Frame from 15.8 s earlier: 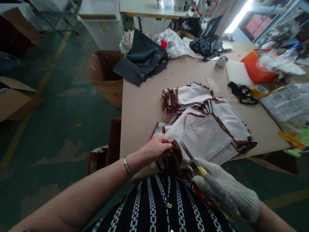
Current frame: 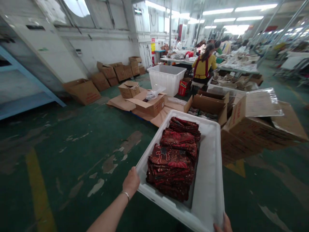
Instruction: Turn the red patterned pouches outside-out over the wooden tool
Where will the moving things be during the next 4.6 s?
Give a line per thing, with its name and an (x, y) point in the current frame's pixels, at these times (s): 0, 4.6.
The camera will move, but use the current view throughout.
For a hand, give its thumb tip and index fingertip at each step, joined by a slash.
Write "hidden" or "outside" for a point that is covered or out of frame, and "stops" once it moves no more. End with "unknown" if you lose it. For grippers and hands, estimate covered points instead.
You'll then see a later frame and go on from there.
large white plastic bin: (186, 168) outside

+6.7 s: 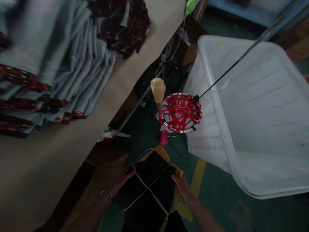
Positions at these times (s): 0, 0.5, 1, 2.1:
large white plastic bin: (251, 119) (251, 119) (255, 109) (249, 114)
pile of red patterned pouches: hidden hidden (243, 106) (227, 109)
red woven stool with wooden tool: (181, 113) (181, 113) (185, 101) (170, 86)

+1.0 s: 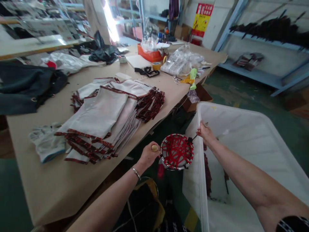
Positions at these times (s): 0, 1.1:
red woven stool with wooden tool: (177, 152) (170, 137)
left hand: (161, 152)/(159, 149) (166, 141)/(163, 140)
right hand: (200, 120)/(198, 128) (196, 146)/(203, 137)

